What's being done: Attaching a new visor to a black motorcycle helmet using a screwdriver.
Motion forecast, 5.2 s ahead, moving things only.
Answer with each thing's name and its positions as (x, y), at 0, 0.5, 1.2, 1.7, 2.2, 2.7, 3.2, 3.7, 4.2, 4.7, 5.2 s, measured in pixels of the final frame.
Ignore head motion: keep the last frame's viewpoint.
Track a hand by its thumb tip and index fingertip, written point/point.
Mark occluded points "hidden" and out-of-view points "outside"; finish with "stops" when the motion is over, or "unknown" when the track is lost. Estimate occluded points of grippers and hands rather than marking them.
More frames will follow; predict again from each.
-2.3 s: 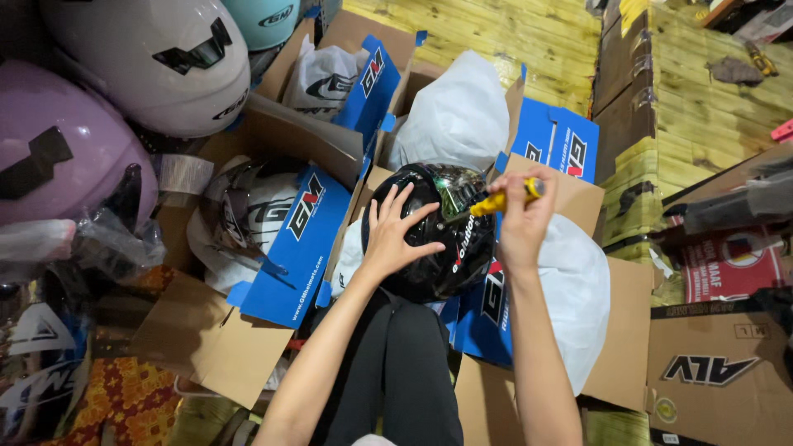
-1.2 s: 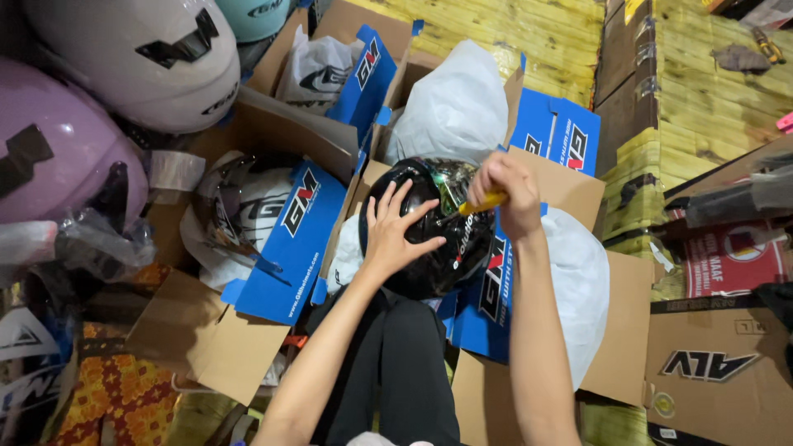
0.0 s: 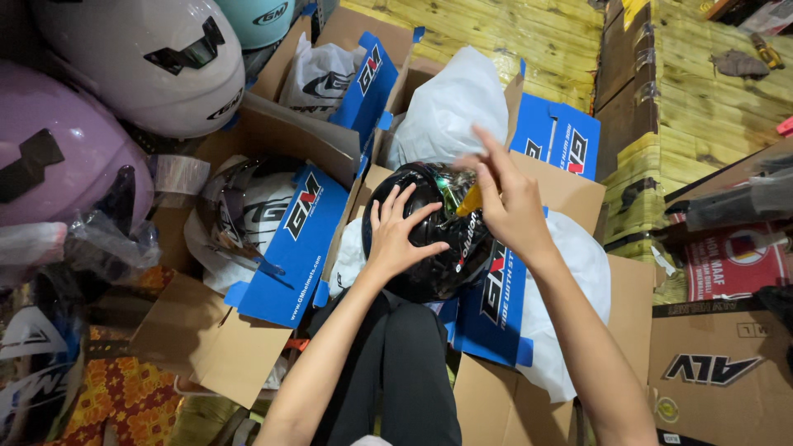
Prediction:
left hand: (450, 256)/(443, 212) (451, 256)/(442, 212) (452, 257)/(443, 213) (453, 258)/(444, 213) (453, 255)/(444, 213) (452, 255)/(446, 221) (452, 250)/(448, 229) stops
right hand: (482, 180)/(475, 135) (468, 171)/(487, 132) (482, 179)/(477, 147) (474, 194)/(480, 155) (481, 176)/(472, 158) (477, 202)/(480, 180) (483, 185)/(487, 153) (494, 225)/(467, 191) (480, 183)/(473, 148) (487, 210)/(484, 160) (462, 185)/(475, 158)

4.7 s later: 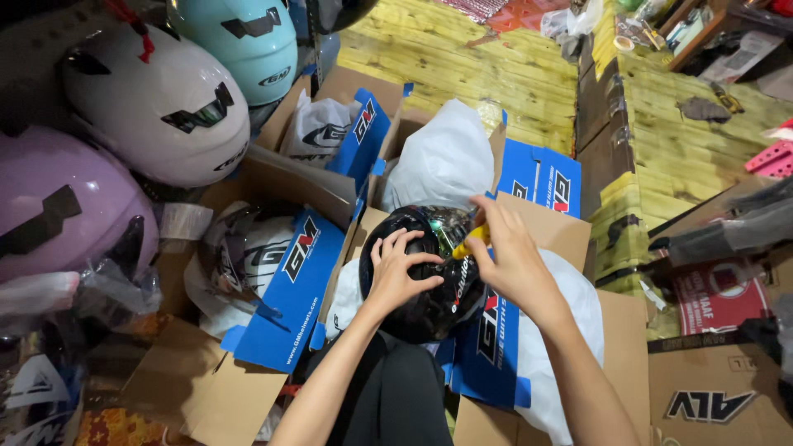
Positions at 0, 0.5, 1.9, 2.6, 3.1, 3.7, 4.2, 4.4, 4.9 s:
yellow-handled screwdriver: (471, 242) (459, 250) (463, 247) (460, 250) (466, 255) (508, 244) (480, 296) (467, 297) (473, 289)
small metal screw: hidden hidden hidden hidden hidden (444, 256) (458, 250) (460, 253) hidden
left hand: (444, 289)/(441, 270) (444, 286)/(443, 268) (438, 288)/(443, 269) (434, 289)/(443, 270) (434, 284)/(443, 271) (444, 266)/(442, 261) (457, 254)/(458, 253) (466, 264)/(468, 256) (397, 224)/(407, 236)
right hand: (474, 250)/(469, 204) (450, 227)/(461, 203) (476, 222)/(481, 180) (459, 227)/(455, 206) (483, 268)/(467, 255) (526, 259)/(530, 239) (476, 317)/(473, 298) (465, 318)/(459, 303) (450, 301)/(462, 285)

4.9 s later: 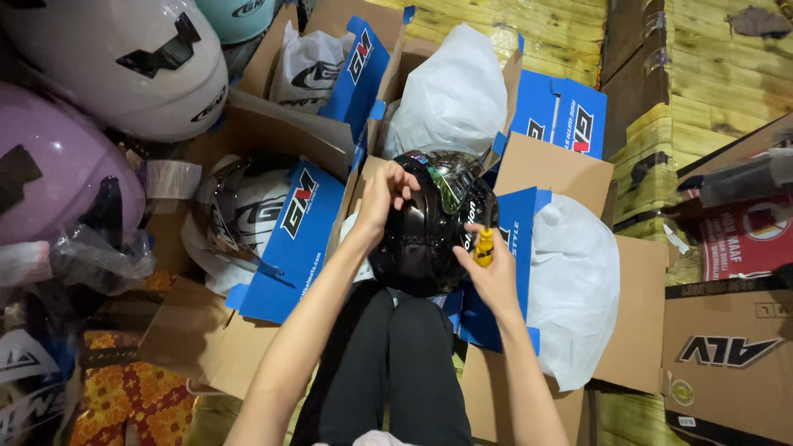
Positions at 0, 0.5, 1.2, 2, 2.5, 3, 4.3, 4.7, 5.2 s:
yellow-handled screwdriver: (484, 242) (478, 218) (478, 220) (483, 222) (509, 185) (495, 167) (501, 168) stops
left hand: (400, 174)/(411, 186) (445, 187)/(420, 175) (438, 149)/(424, 150) (446, 205)/(428, 189) (446, 260)/(428, 219) (450, 258)/(434, 222) stops
right hand: (460, 255)/(472, 237) (446, 240)/(469, 230) (445, 242)/(469, 212) (448, 244)/(469, 216) (485, 187)/(496, 195) (470, 168)/(489, 179) (477, 168)/(491, 178) stops

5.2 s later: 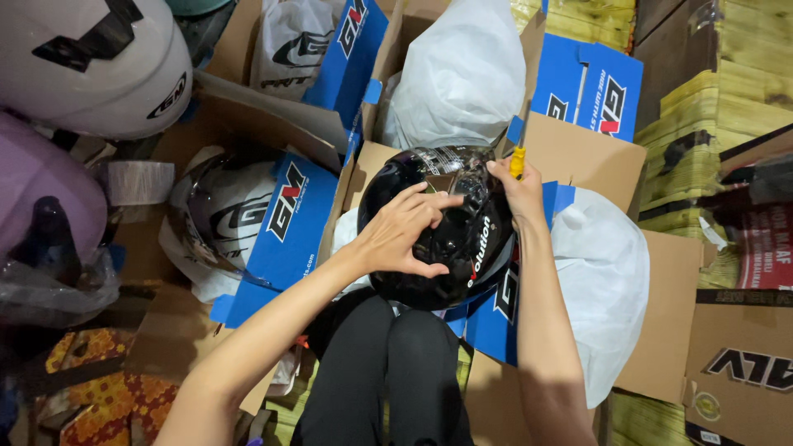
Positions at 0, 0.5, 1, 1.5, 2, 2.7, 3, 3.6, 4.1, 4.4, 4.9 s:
yellow-handled screwdriver: (518, 159) (511, 156) (502, 154) stops
right hand: (488, 163)/(503, 172) (490, 161)/(492, 165) stops

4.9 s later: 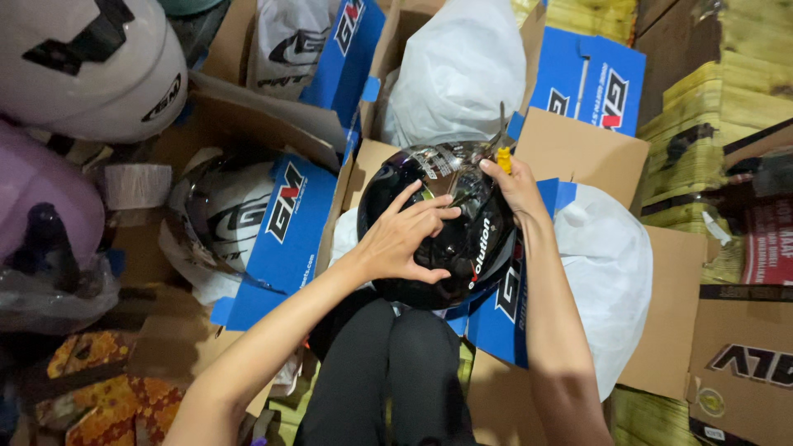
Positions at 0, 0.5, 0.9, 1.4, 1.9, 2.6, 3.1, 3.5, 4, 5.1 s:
yellow-handled screwdriver: (503, 155) (497, 199) (478, 201) (475, 197) (476, 197) (500, 214) (522, 267) (519, 259) (506, 249) (510, 227)
small metal screw: hidden hidden hidden hidden hidden hidden (464, 245) (465, 243) (464, 240) (470, 222)
left hand: (458, 279)/(433, 244) (466, 285)/(444, 246) (402, 201)/(412, 219) (446, 262)/(433, 250) (462, 259)/(446, 253) (473, 258)/(465, 248) (469, 257)/(464, 252) (469, 255)/(466, 250) (476, 265)/(464, 247) (481, 244)/(481, 194)
right hand: (481, 161)/(487, 161) (470, 229)/(497, 179) (460, 230)/(486, 176) (456, 227)/(482, 173) (457, 223)/(481, 171) (497, 246)/(518, 210) (540, 291)/(531, 269) (534, 287)/(526, 263) (543, 277)/(515, 271) (521, 222)/(521, 226)

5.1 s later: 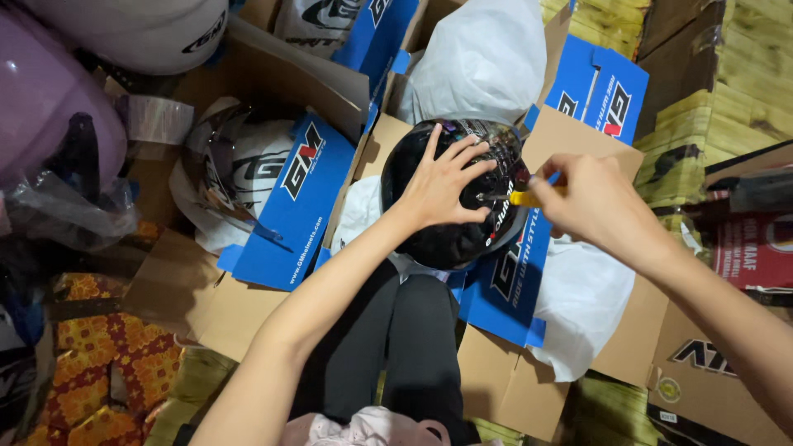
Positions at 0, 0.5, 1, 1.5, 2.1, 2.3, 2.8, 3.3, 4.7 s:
yellow-handled screwdriver: (525, 198) (544, 173) (548, 165) (548, 170) (546, 163) (542, 156) (543, 158) (541, 161) (536, 162)
left hand: (490, 219)/(496, 172) (497, 206)/(499, 161) (501, 209)/(503, 160) (502, 209)/(504, 160) (502, 211)/(498, 157) (485, 238)/(495, 154) (486, 240)/(498, 151) (485, 238)/(498, 149) (479, 238)/(491, 156)
right hand: (537, 193)/(535, 199) (549, 163)/(580, 174) (553, 165)/(586, 152) (553, 189)/(587, 145) (580, 161)/(587, 124) (563, 147)/(589, 119) (584, 142)/(574, 104) (553, 129)/(598, 152) (550, 138)/(566, 141)

